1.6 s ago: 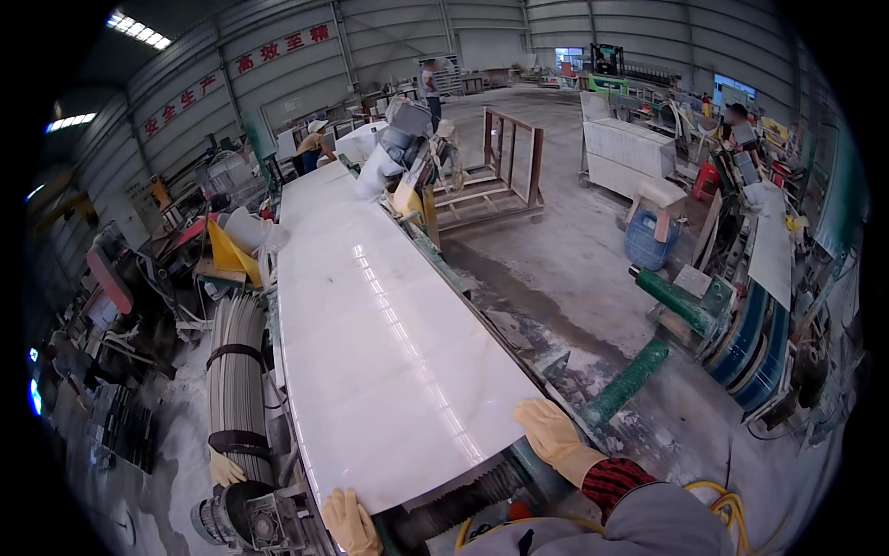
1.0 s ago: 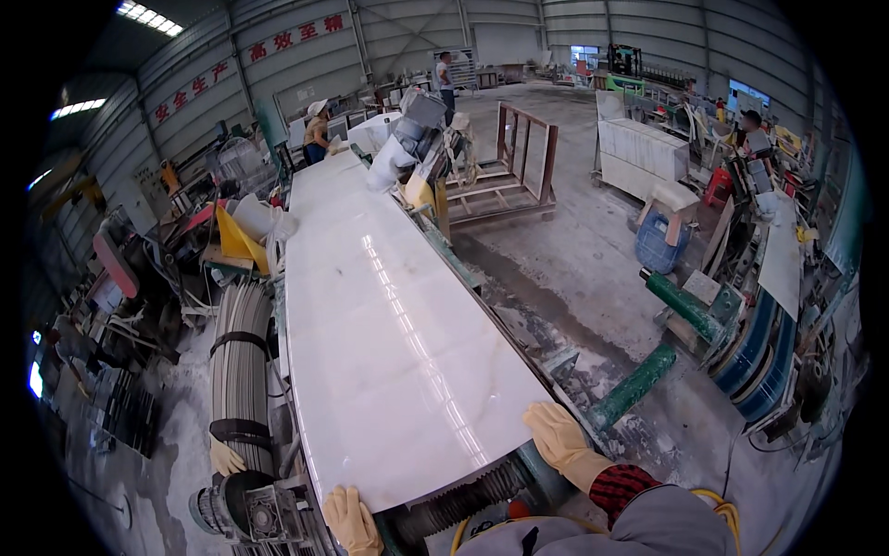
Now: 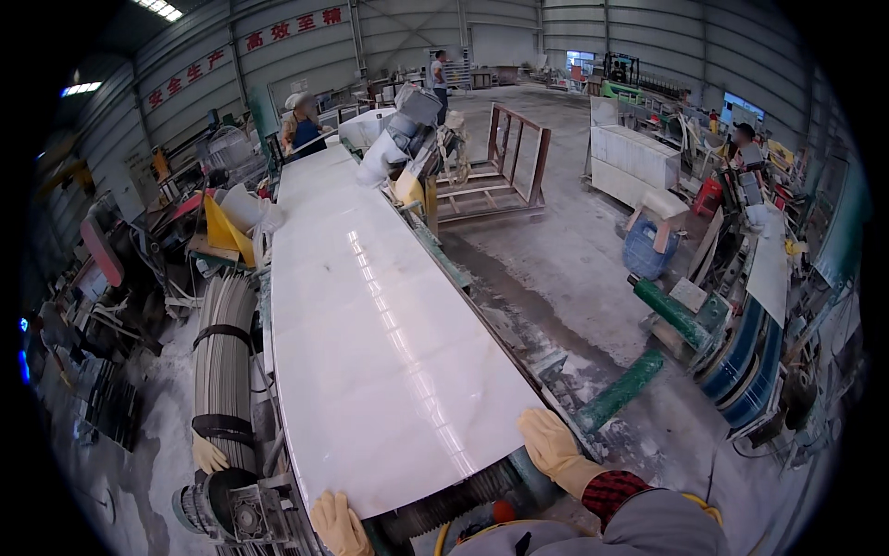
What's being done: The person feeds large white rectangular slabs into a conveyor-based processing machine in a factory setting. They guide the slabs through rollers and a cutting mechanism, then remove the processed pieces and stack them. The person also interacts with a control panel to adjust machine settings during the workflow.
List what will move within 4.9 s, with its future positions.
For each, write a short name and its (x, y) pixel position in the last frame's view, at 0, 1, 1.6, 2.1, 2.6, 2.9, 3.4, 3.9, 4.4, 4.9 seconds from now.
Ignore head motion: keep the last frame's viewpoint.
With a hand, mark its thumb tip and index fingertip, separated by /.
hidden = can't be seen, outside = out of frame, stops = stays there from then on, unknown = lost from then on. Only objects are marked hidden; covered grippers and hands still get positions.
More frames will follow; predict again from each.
white polished marble slab: (399, 411) (399, 414) (399, 416) (401, 418) (402, 421) (404, 421) (407, 421) (416, 421) (408, 424) (417, 442)
left hand: (351, 514)/(342, 497) (352, 517)/(342, 499) (354, 520)/(344, 502) (355, 522)/(345, 504) (357, 524)/(346, 507) (357, 527)/(348, 509) (356, 529)/(348, 511) (352, 533)/(340, 516) (358, 529)/(345, 512) (378, 541)/(371, 530)
right hand: (527, 438)/(522, 424) (531, 441)/(525, 429) (533, 445)/(527, 432) (534, 447)/(528, 434) (536, 448)/(529, 434) (537, 451)/(530, 436) (535, 453)/(529, 437) (537, 460)/(531, 444) (530, 465)/(530, 457) (462, 500)/(455, 494)

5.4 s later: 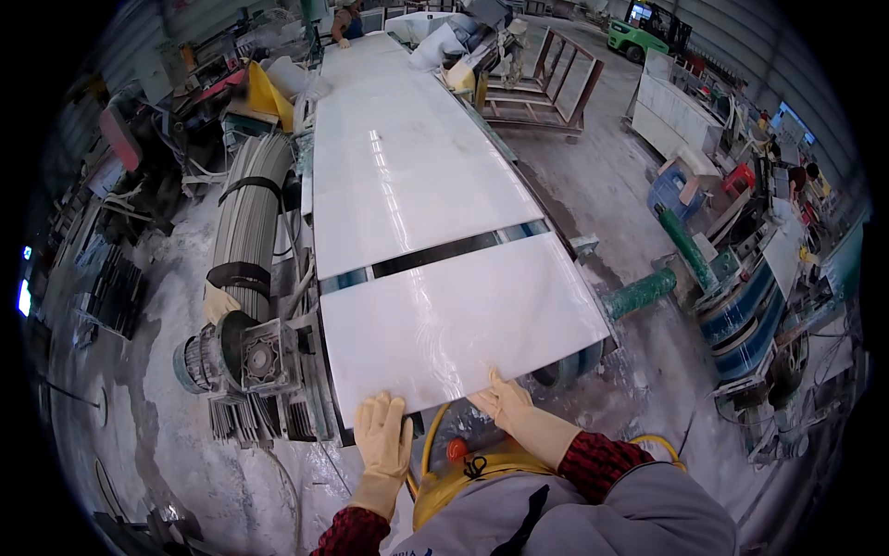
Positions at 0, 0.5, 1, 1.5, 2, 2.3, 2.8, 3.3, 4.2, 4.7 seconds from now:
white polished marble slab: (461, 320) (479, 341) (508, 346) (676, 295) (738, 340) (735, 343) (764, 308) (770, 296) (771, 292) (772, 288)
left hand: (409, 423)/(403, 402) (423, 297)/(409, 277) (416, 332)/(384, 330) (584, 280)/(559, 287) (701, 309)/(676, 320) (711, 313)/(690, 318) (718, 304)/(713, 315) (723, 299)/(720, 312) (725, 301)/(723, 315) (730, 297)/(728, 310)
right hand: (491, 368)/(483, 374) (499, 404)/(488, 416) (493, 422)/(484, 420) (664, 353)/(655, 350) (747, 369)/(743, 363) (731, 380)/(734, 372) (734, 390)/(730, 384) (741, 379)/(729, 381) (747, 364)/(737, 358) (750, 361)/(738, 356)

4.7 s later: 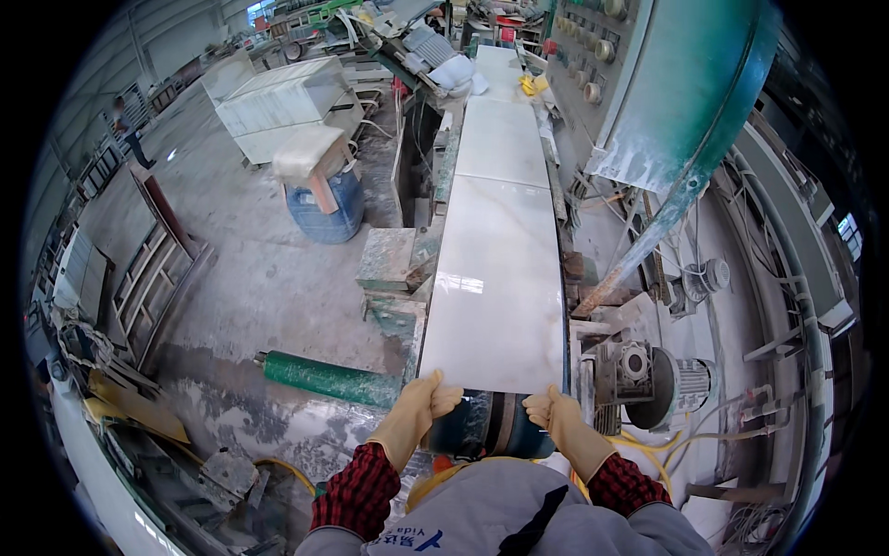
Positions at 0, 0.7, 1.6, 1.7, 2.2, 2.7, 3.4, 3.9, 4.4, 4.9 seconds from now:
white polished marble slab: (497, 275) (503, 280) (472, 286) stops
left hand: (436, 370)/(450, 383) (430, 362)/(445, 382) outside outside outside outside outside stops
right hand: (552, 382)/(526, 400) (559, 360)/(536, 376) (445, 525)/(438, 532) (428, 541)/(426, 547) outside outside outside stops

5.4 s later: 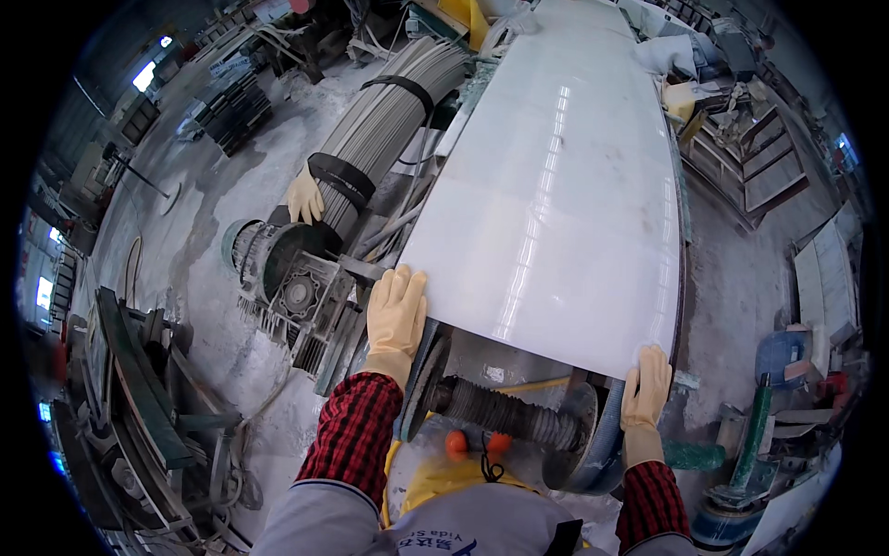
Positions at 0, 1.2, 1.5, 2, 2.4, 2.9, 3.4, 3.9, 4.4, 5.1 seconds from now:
white polished marble slab: (545, 257) (546, 265) (546, 262) (547, 264) (544, 266) (560, 282) (550, 284) stops
left hand: (421, 297)/(423, 277) (421, 304)/(422, 282) (421, 306)/(421, 283) (419, 309)/(420, 286) (418, 311)/(418, 289) (408, 312)/(409, 288) (417, 316)/(418, 294) (416, 319)/(416, 298) (415, 323)/(414, 301) (412, 326)/(412, 304)
right hand: (638, 371)/(646, 353) (636, 377)/(645, 359) (635, 377)/(643, 361) (636, 381)/(643, 364) (633, 386)/(641, 369) (629, 388)/(639, 373) (630, 392)/(641, 374) (637, 393)/(643, 374) (633, 395)/(643, 377) (633, 398)/(641, 381)

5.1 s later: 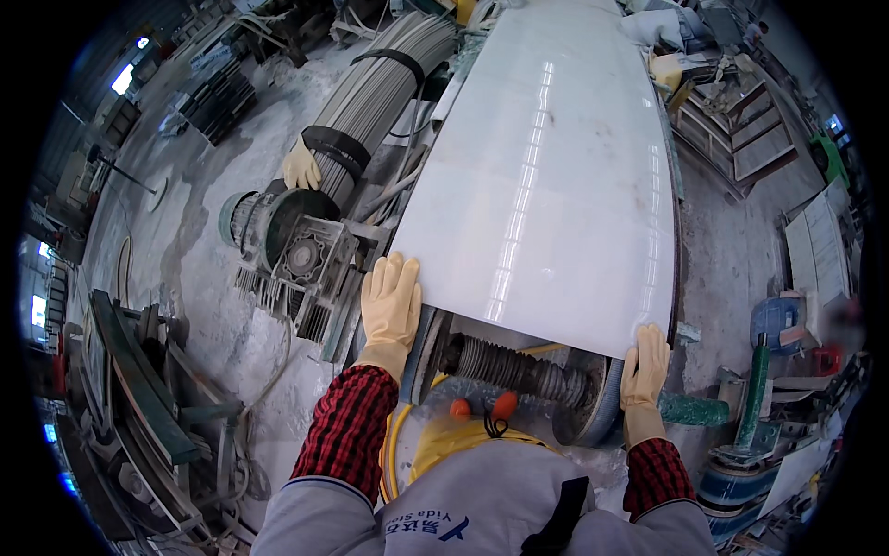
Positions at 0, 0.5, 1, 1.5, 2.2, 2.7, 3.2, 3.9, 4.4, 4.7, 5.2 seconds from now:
white polished marble slab: (543, 236) (543, 239) (541, 241) (538, 242) (535, 247) (535, 249) (535, 252) (541, 270) (548, 274) (548, 279) (538, 277)
left hand: (416, 285)/(415, 262) (414, 288)/(414, 265) (412, 290)/(414, 270) (411, 294)/(412, 274) (410, 298)/(410, 279) (409, 302)/(410, 281) (408, 304)/(409, 283) (400, 309)/(403, 286) (395, 312)/(398, 289) (392, 314)/(395, 292) (403, 317)/(405, 295)
right hand: (637, 349)/(643, 332) (636, 352)/(644, 334) (635, 355)/(643, 336) (634, 357)/(643, 339) (633, 362)/(642, 341) (632, 364)/(641, 344) (632, 369)/(641, 349) (629, 371)/(637, 354) (629, 375)/(636, 358) (592, 399)/(595, 384) (536, 334)/(528, 331)

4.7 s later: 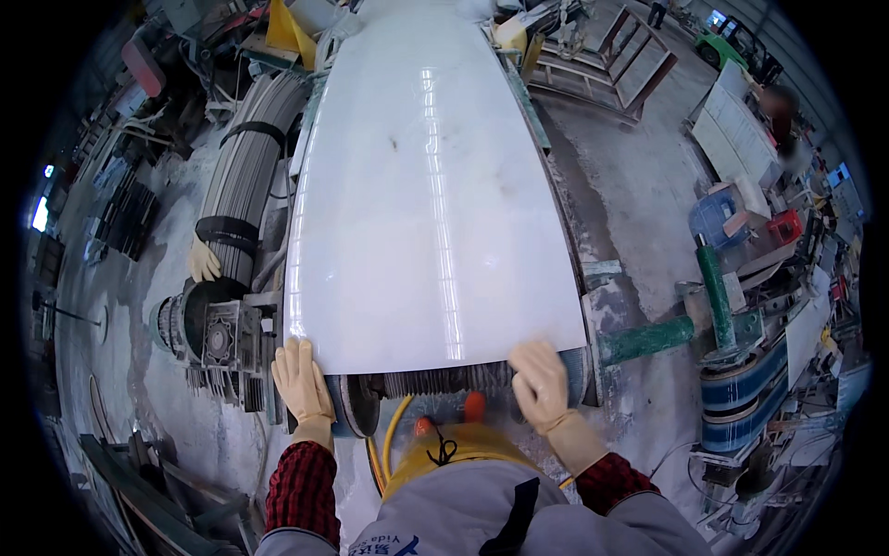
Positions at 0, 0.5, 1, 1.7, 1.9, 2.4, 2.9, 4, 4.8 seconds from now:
white polished marble slab: (431, 278) (427, 280) (436, 367) (457, 374) (517, 365) (724, 386) (706, 427) (750, 387) (757, 379)
left hand: (311, 362)/(306, 342) (320, 362)/(313, 342) (348, 422)/(342, 394) (382, 346)/(360, 330) (389, 348)/(359, 344) (675, 356)/(655, 361) (696, 380)/(677, 378) (714, 372)/(704, 378) (724, 376)/(710, 396)
right hand: (520, 373)/(517, 358) (450, 332)/(446, 332) (464, 423)/(457, 422) (444, 437)/(436, 426) (481, 437)/(475, 421) (724, 438)/(724, 424) (717, 458)/(714, 451) (713, 447)/(701, 446) (714, 440)/(703, 432)

